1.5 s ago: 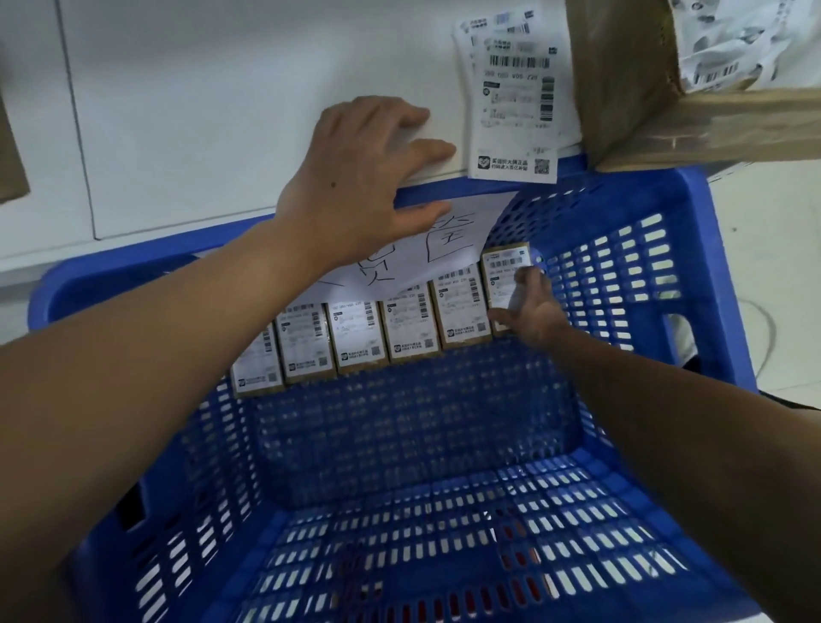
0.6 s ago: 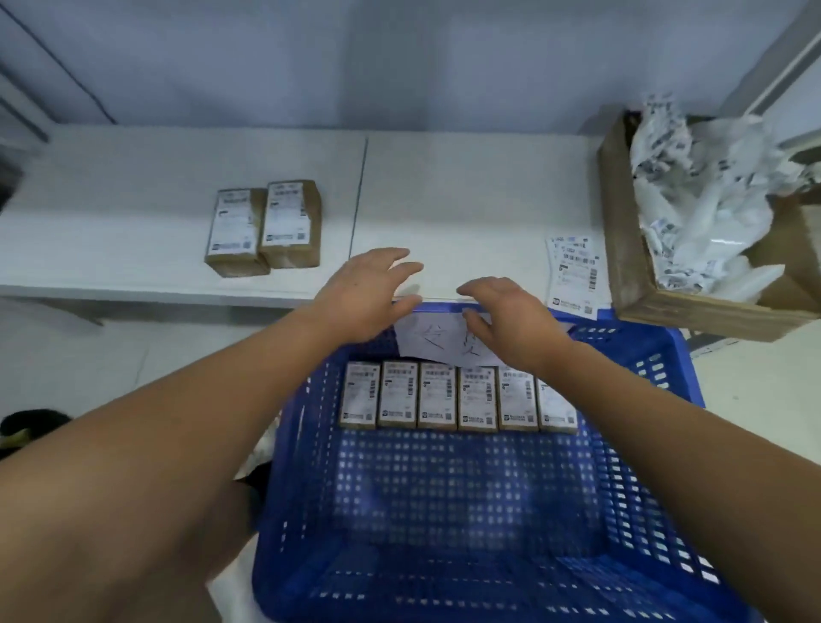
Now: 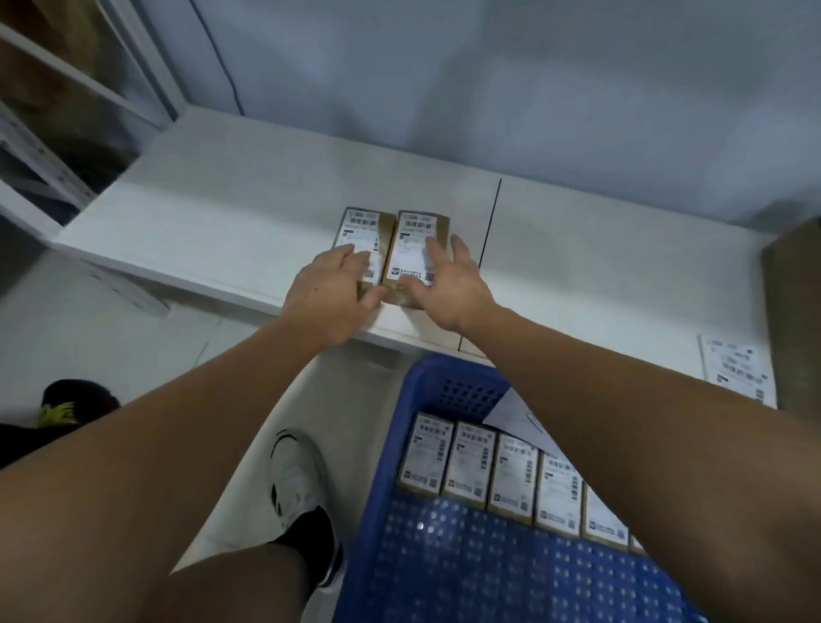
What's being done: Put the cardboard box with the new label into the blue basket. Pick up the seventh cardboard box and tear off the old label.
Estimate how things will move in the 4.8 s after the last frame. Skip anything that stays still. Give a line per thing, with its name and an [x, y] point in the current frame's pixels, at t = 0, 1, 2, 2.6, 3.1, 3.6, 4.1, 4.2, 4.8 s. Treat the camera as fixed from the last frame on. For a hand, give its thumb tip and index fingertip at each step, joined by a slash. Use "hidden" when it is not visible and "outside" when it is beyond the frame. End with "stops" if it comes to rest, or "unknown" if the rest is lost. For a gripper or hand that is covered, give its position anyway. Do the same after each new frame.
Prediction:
small brown cardboard box with handwriting: [363, 247] [513, 275] [709, 420] [735, 423] [718, 424] [691, 401] [679, 397] [678, 396] [675, 383]
small brown cardboard box with label: [417, 254] [607, 287] outside stops
old white shipping label: [358, 241] [507, 269] [694, 406] [731, 415] [717, 416] [709, 399] [700, 398] [700, 398] [698, 385]
left hand: [382, 286]/[362, 252] [558, 338]/[531, 248] [801, 569]/[769, 399] [815, 460]/[792, 354] [771, 449]/[760, 332] [776, 449]/[772, 333] [747, 455]/[753, 337] [752, 458]/[753, 340] [757, 450]/[744, 329]
right hand: [403, 272]/[432, 234] [581, 310]/[622, 266] outside outside [818, 503]/outside [772, 505]/[773, 428] [778, 504]/[753, 429] [772, 505]/[750, 430] [762, 490]/[754, 427]

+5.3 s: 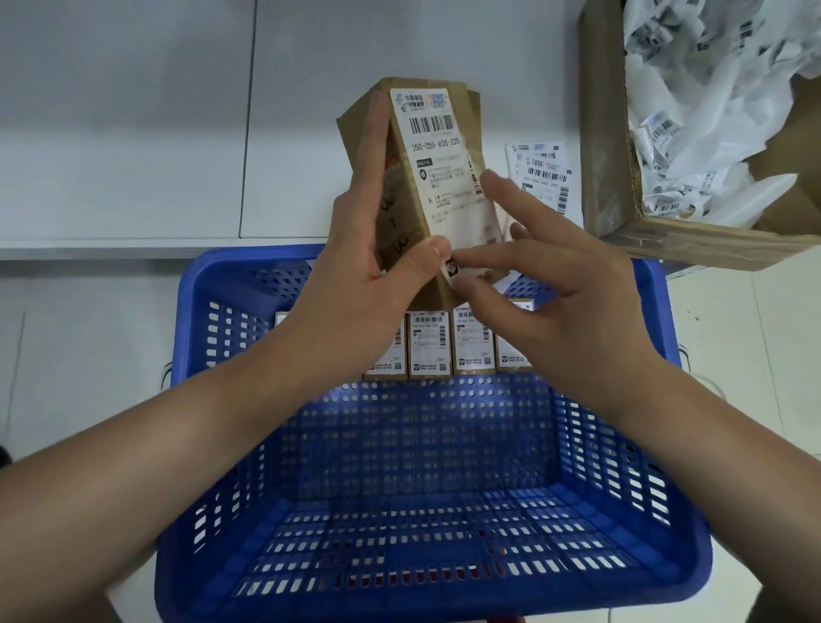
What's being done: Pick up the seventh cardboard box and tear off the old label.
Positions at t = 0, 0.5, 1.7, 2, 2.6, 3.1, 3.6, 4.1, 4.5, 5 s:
small brown cardboard box with handwriting: [421, 193] [421, 194] [425, 197] [430, 192] [431, 195] [427, 198] [457, 223] [453, 214] [449, 217] [462, 238]
old white shipping label: [445, 182] [445, 183] [443, 178] [452, 173] [454, 187] [450, 193] [487, 208] [483, 208] [476, 209] [494, 220]
left hand: [433, 241]/[374, 97] [438, 243]/[379, 100] [444, 238]/[390, 101] [458, 254]/[399, 116] [439, 255]/[406, 110] [424, 254]/[399, 114] [457, 285]/[451, 154] [439, 273]/[439, 138] [436, 269]/[434, 139] [461, 297]/[458, 169]
right hand: [468, 275]/[462, 252] [468, 282]/[472, 283] [464, 267]/[464, 254] [471, 261]/[476, 259] [475, 256]/[480, 260] [505, 224]/[494, 223] [470, 262]/[474, 261] [482, 244]/[492, 251] [483, 240]/[488, 247] [469, 248]/[477, 248]

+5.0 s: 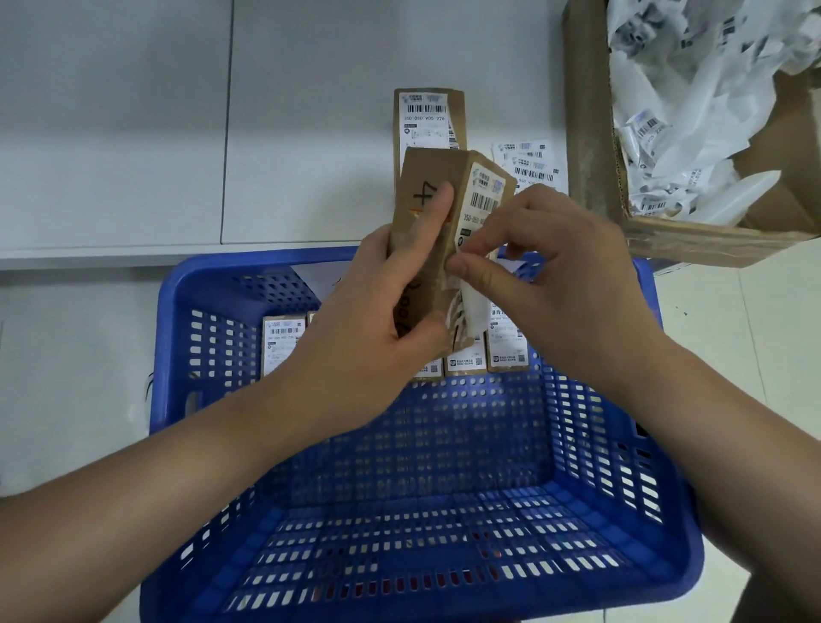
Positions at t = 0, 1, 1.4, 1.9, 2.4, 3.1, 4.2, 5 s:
small brown cardboard box with handwriting: [445, 244] [443, 244] [452, 248] [452, 230] [460, 273] [429, 286] [428, 256] [416, 242]
old white shipping label: [477, 225] [478, 240] [489, 261] [498, 234] [497, 266] [459, 281] [469, 250] [445, 228]
left hand: [446, 304]/[440, 173] [442, 314]/[436, 175] [446, 327]/[451, 190] [435, 307]/[433, 167] [475, 316]/[394, 165] [428, 280]/[426, 191] [416, 244]/[409, 164] [397, 234]/[391, 153]
right hand: [453, 254]/[462, 253] [467, 259]/[476, 246] [478, 236]/[497, 239] [503, 203]/[524, 219] [493, 237]/[512, 248] [457, 268]/[471, 270] [477, 237]/[492, 246] [477, 257]/[489, 267]

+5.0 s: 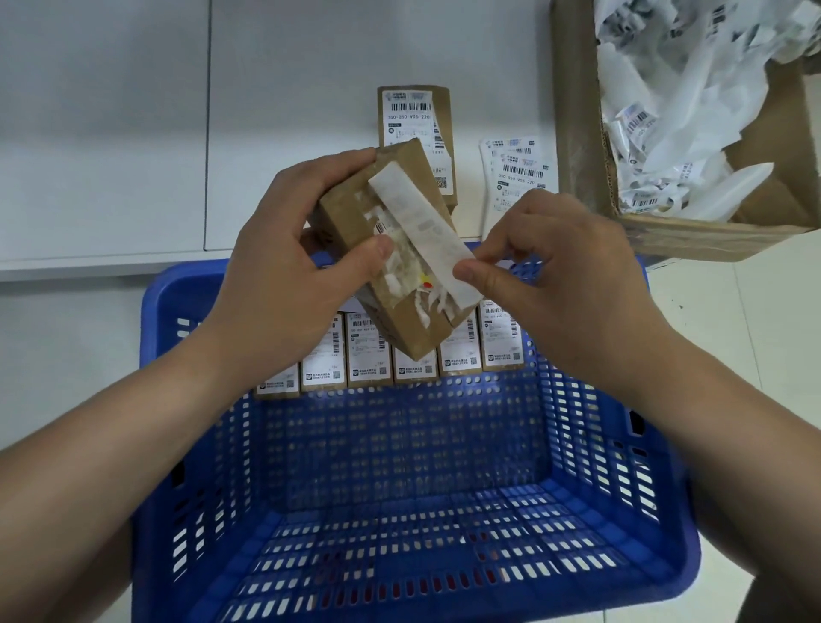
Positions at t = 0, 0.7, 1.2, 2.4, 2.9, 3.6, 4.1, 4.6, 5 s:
small brown cardboard box with handwriting: [398, 248] [412, 265] [413, 287] [383, 227] [397, 237] [385, 231] [410, 266] [410, 250] [406, 247]
old white shipping label: [427, 234] [444, 249] [452, 275] [450, 233] [448, 249] [458, 253] [462, 298] [468, 282] [465, 280]
left hand: [378, 241]/[368, 157] [397, 252]/[383, 171] [425, 286]/[415, 200] [366, 217]/[344, 139] [391, 232]/[368, 148] [374, 217]/[351, 134] [410, 256]/[396, 171] [407, 247]/[387, 161] [398, 239]/[379, 152]
right hand: [460, 263]/[474, 272] [478, 305]/[463, 248] [438, 266]/[451, 249] [488, 204]/[511, 227] [432, 282]/[473, 239] [493, 237]/[471, 223] [482, 290]/[459, 265] [466, 265]/[480, 257] [470, 262]/[487, 277]

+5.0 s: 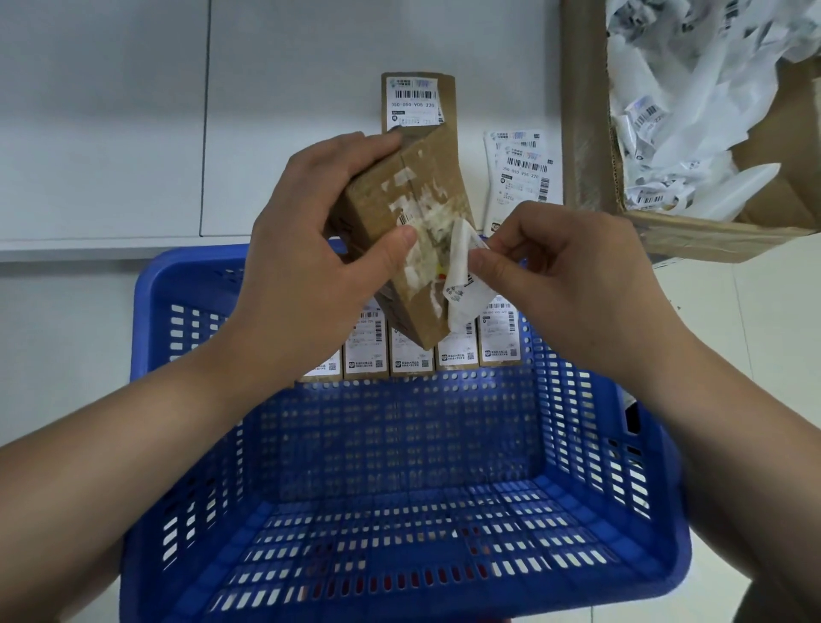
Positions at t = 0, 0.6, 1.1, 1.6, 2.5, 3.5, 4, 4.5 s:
small brown cardboard box with handwriting: [408, 236] [376, 207] [397, 225] [414, 235] [403, 239] [415, 267] [398, 299] [309, 159]
old white shipping label: [467, 272] [467, 252] [437, 282] [441, 280] [547, 157] hidden hidden hidden
left hand: [399, 228]/[383, 137] [363, 197]/[336, 117] [404, 246]/[343, 98] [403, 224]/[359, 89] [394, 227]/[376, 99] [409, 252]/[401, 125] [385, 278]/[330, 155] [270, 130]/[277, 108]
right hand: [473, 254]/[489, 270] [485, 255]/[493, 260] [453, 278]/[464, 290] [461, 262]/[465, 271] [590, 188]/[584, 179] [650, 180]/[628, 193] [598, 269]/[570, 253] [518, 283]/[497, 263]

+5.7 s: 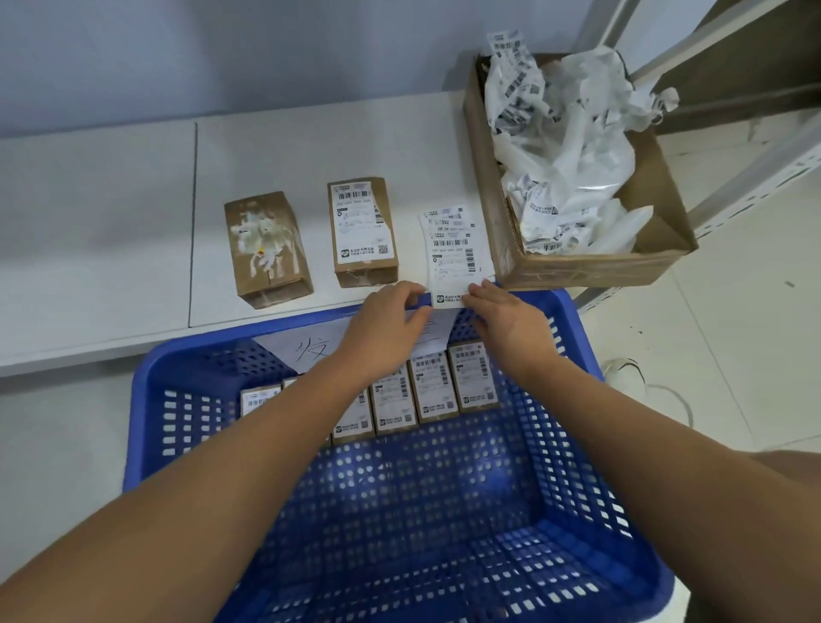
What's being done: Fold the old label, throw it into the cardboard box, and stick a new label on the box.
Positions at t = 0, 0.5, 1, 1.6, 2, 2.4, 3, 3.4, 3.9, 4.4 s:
new white shipping label: [455, 266] [460, 267] [430, 252] [389, 323] [383, 322] [365, 336] [348, 360] [336, 351] [362, 327] [389, 354]
left hand: [427, 307]/[422, 290] [439, 292]/[439, 285] [408, 286]/[415, 271] [344, 377]/[337, 347] [353, 373]/[367, 368] [355, 380]/[368, 385] [355, 377]/[365, 383] [374, 386]/[381, 390] [378, 373]/[385, 377] [359, 367]/[348, 354]
right hand: [478, 315]/[466, 295] [475, 304]/[469, 305] [450, 294]/[450, 264] [417, 372]/[401, 355] [419, 351]/[401, 338] [409, 349]/[390, 342] [374, 385]/[375, 364] [388, 380]/[389, 377] [392, 373]/[391, 378] [429, 332]/[428, 347]

